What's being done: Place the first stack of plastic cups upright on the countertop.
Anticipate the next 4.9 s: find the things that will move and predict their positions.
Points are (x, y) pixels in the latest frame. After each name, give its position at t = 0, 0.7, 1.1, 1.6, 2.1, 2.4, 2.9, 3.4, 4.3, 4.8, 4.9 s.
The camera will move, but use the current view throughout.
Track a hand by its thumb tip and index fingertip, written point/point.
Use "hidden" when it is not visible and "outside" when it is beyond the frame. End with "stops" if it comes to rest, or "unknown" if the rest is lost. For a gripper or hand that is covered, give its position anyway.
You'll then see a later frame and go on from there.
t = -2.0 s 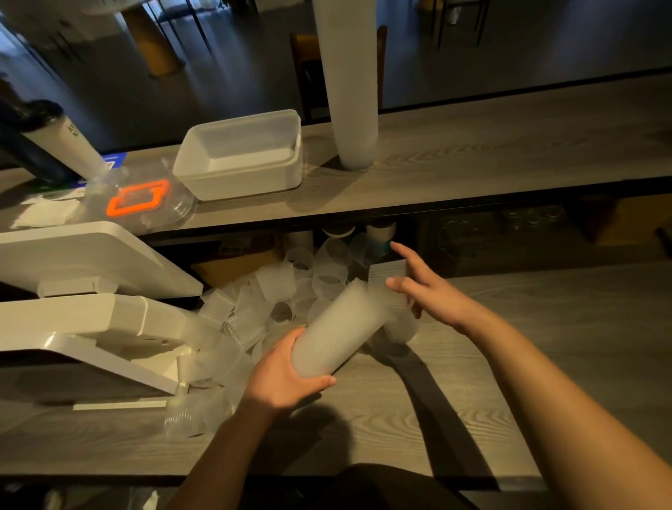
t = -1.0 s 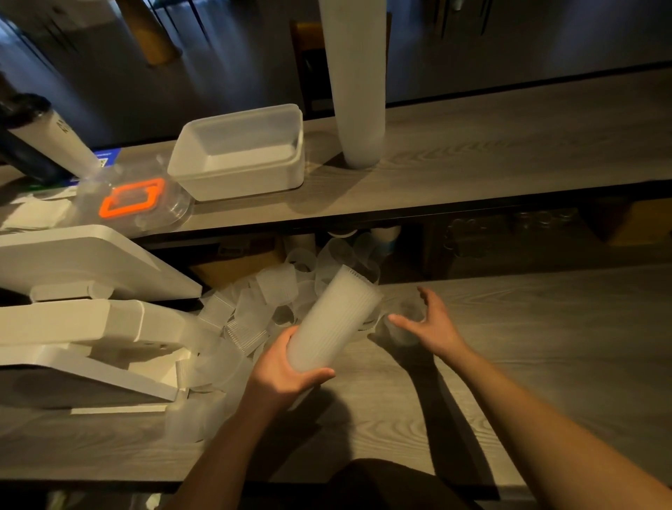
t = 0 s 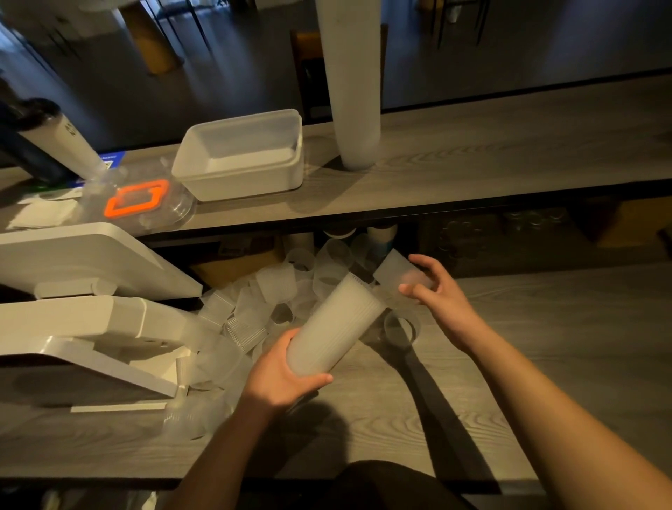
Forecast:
stack of translucent plastic cups: (335, 325) (334, 322) (328, 316) (322, 318) (328, 325) (339, 334) (335, 341) (283, 315) (235, 320) (247, 324) (242, 327)
translucent ribbed plastic cup: (399, 330) (399, 330) (399, 330) (396, 329) (409, 293) (391, 288) hidden hidden hidden hidden hidden
translucent ribbed plastic cup: hidden hidden hidden hidden hidden hidden hidden hidden (329, 281) (326, 267) (314, 269)
left hand: (331, 379)/(304, 329) (330, 378)/(306, 328) (324, 370)/(297, 327) (321, 372)/(291, 329) (324, 381)/(299, 336) (334, 392)/(308, 337) (326, 401)/(304, 348) (293, 374)/(264, 341) (253, 373)/(220, 346) (245, 382)/(217, 341) (237, 386)/(212, 341)
right hand: (400, 289)/(410, 256) (376, 284)/(371, 272) (393, 305)/(416, 292) (393, 343)/(406, 306) (420, 284)/(421, 276) (406, 278)/(395, 264) (378, 294)/(361, 285) (363, 285)/(362, 282) (319, 266)/(357, 261) (321, 270)/(331, 259) (310, 276)/(318, 259)

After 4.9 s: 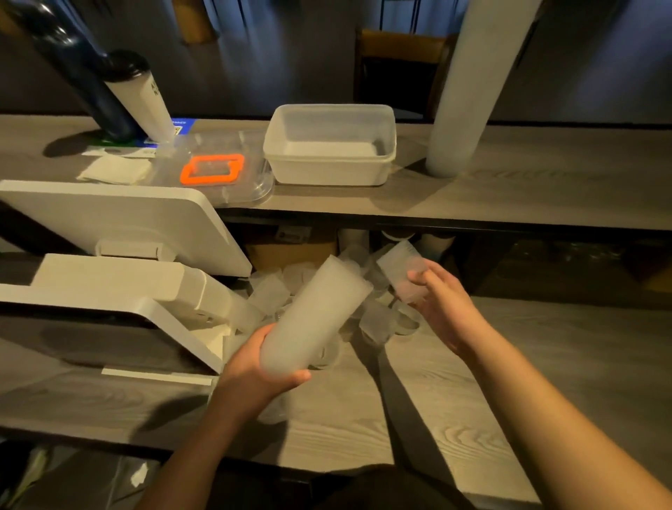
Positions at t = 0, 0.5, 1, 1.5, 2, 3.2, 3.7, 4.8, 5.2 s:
stack of translucent plastic cups: (315, 315) (313, 322) (308, 305) (301, 284) (302, 283) (323, 311) (324, 298) (329, 284) (325, 292)
translucent ribbed plastic cup: (402, 270) (371, 283) hidden hidden hidden hidden hidden hidden hidden
translucent ribbed plastic cup: (376, 322) (376, 322) (376, 322) (376, 322) (395, 308) hidden hidden hidden hidden
translucent ribbed plastic cup: hidden hidden hidden (412, 296) (412, 296) hidden (412, 305) (429, 297) (423, 277)
left hand: (309, 374)/(282, 325) (290, 379)/(273, 320) (293, 359)/(273, 315) (301, 335)/(278, 308) (299, 338)/(276, 301) (300, 366)/(289, 310) (305, 355)/(288, 303) (312, 335)/(294, 290) (306, 346)/(290, 296)
right hand: (405, 276)/(402, 260) (368, 286)/(376, 261) (379, 268)/(375, 265) (360, 331)/(388, 296) (379, 304)/(415, 288) (394, 267)/(377, 256) (417, 293)/(434, 294) (423, 293)/(437, 293) (415, 278)/(424, 266)

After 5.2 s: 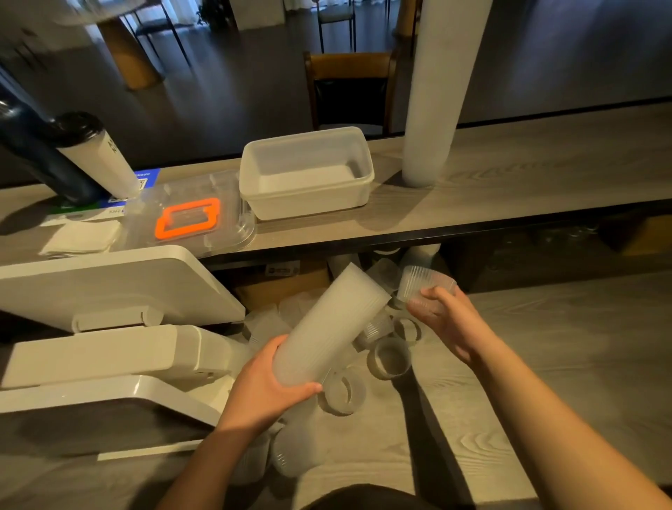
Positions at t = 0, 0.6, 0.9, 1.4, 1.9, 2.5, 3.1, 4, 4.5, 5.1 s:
stack of translucent plastic cups: (331, 325) (341, 343) (351, 342) (339, 332) (323, 335) (340, 330) (364, 347) (315, 325) (311, 320) (343, 332)
translucent ribbed plastic cup: (424, 288) (401, 293) hidden hidden hidden hidden hidden hidden hidden hidden
translucent ribbed plastic cup: (390, 358) (390, 358) (390, 358) (390, 358) (384, 359) (419, 335) (436, 299) hidden hidden hidden
translucent ribbed plastic cup: (373, 330) (373, 330) (373, 330) (373, 330) (373, 330) (373, 330) (373, 330) (373, 330) (379, 323) (448, 294)
left hand: (323, 387)/(295, 336) (327, 408)/(302, 347) (337, 407)/(310, 345) (336, 397)/(304, 349) (320, 401)/(288, 356) (334, 396)/(304, 346) (350, 413)/(324, 351) (318, 391)/(282, 353) (314, 384)/(277, 345) (340, 399)/(305, 347)
right hand: (417, 292)/(422, 277) (396, 305)/(402, 272) (411, 295)/(391, 286) (397, 356)/(412, 334) (381, 379)/(391, 337) (422, 329)/(420, 320) (446, 288)/(435, 265) (381, 336)/(382, 292) (380, 340)/(381, 303) (450, 287)/(448, 274)

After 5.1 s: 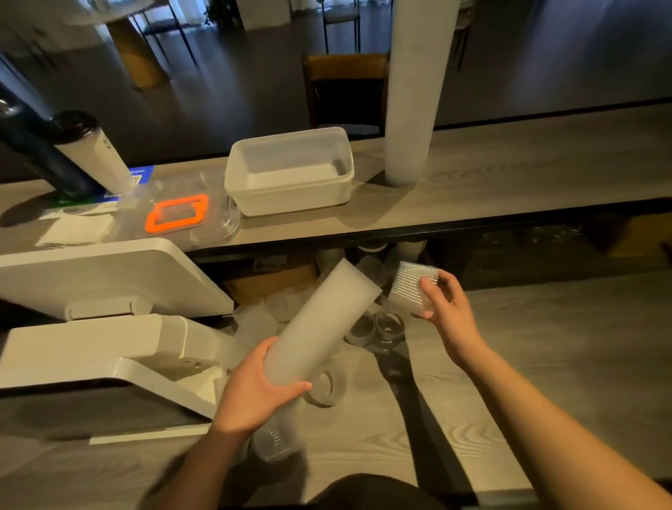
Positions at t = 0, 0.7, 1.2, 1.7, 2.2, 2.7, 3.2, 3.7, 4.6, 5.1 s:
stack of translucent plastic cups: (320, 324) (346, 337) (347, 339) (344, 327) (313, 311) (305, 313) (330, 315) (342, 328) (304, 317) (301, 320)
translucent ribbed plastic cup: (414, 287) (430, 283) (420, 291) hidden hidden hidden hidden hidden hidden hidden
translucent ribbed plastic cup: (390, 326) (390, 326) (390, 326) (390, 326) (393, 319) (398, 323) (430, 273) (410, 279) hidden hidden
translucent ribbed plastic cup: (360, 329) (360, 329) (360, 329) (360, 329) (360, 329) (360, 329) (360, 329) (360, 329) (360, 329) (356, 344)
left hand: (313, 387)/(284, 338) (329, 403)/(306, 340) (329, 401)/(309, 340) (323, 394)/(302, 341) (306, 372)/(278, 333) (297, 377)/(271, 335) (313, 377)/(287, 326) (318, 389)/(296, 328) (299, 383)/(268, 343) (297, 385)/(264, 344)
right hand: (423, 283)/(424, 271) (447, 266)/(429, 254) (432, 278)/(418, 261) (434, 277)/(404, 272) (381, 332)/(406, 298) (392, 324)/(408, 308) (455, 257)/(421, 258) (414, 270)/(399, 254) (357, 344)/(366, 300) (352, 358)/(356, 321)

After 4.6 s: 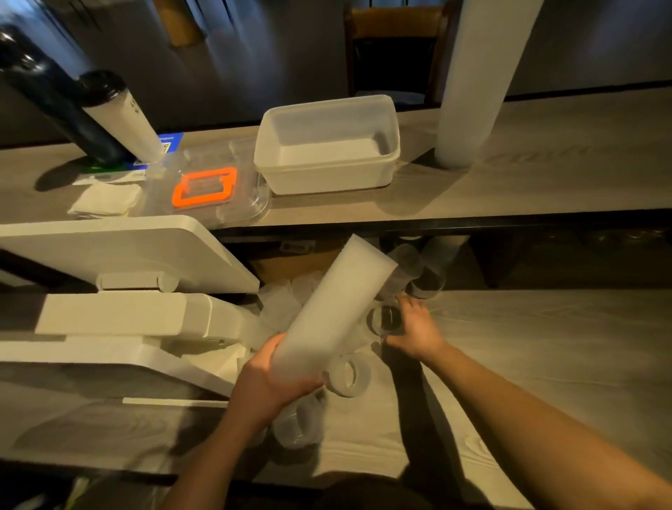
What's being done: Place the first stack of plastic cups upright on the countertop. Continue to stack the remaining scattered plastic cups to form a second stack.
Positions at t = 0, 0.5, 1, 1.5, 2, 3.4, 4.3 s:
stack of translucent plastic cups: (332, 309) (327, 309) (339, 321) (362, 351) (379, 376) outside outside
translucent ribbed plastic cup: (385, 320) (382, 336) (422, 329) (463, 292) (448, 288) hidden hidden
left hand: (322, 381)/(292, 333) (320, 382)/(288, 333) (322, 384)/(290, 337) (332, 403)/(301, 346) (336, 418)/(308, 351) (542, 208)/(494, 182) (561, 116)/(525, 100)
right hand: (384, 338)/(397, 292) (378, 352)/(385, 313) (420, 338)/(433, 313) (467, 314)/(480, 282) (452, 320)/(452, 280) (531, 233)/(543, 184) (567, 135)/(595, 80)

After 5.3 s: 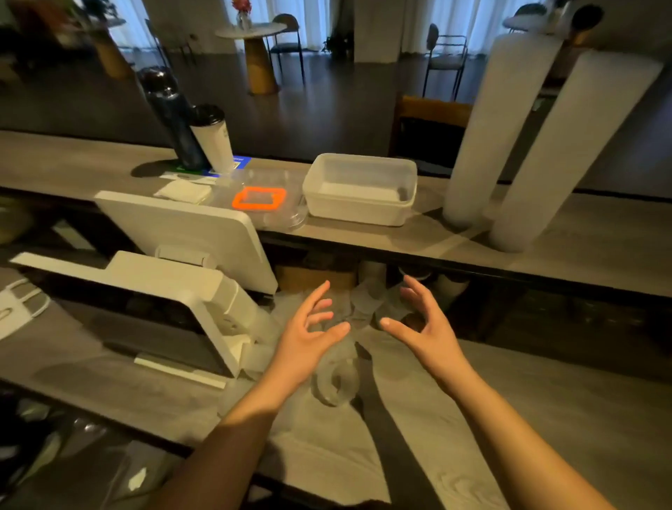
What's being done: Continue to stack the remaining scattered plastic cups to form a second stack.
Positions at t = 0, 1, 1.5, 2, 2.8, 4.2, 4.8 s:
translucent ribbed plastic cup: hidden (226, 401) (243, 403) (243, 406) (233, 404) (232, 404) (238, 410)
translucent ribbed plastic cup: hidden (273, 405) (285, 406) (301, 395) (242, 398) hidden hidden
translucent ribbed plastic cup: hidden hidden hidden hidden hidden (286, 405) (249, 409)
left hand: (347, 326)/(329, 285) (233, 412)/(213, 377) (252, 421)/(240, 384) (246, 426)/(248, 377) (233, 433)/(239, 380) (229, 424)/(237, 378) (227, 434)/(245, 383)
right hand: (379, 322)/(402, 276) (255, 416)/(297, 380) (266, 418)/(303, 387) (286, 396)/(320, 374) (241, 391)/(261, 373) (278, 403)/(305, 380) (258, 396)/(264, 374)

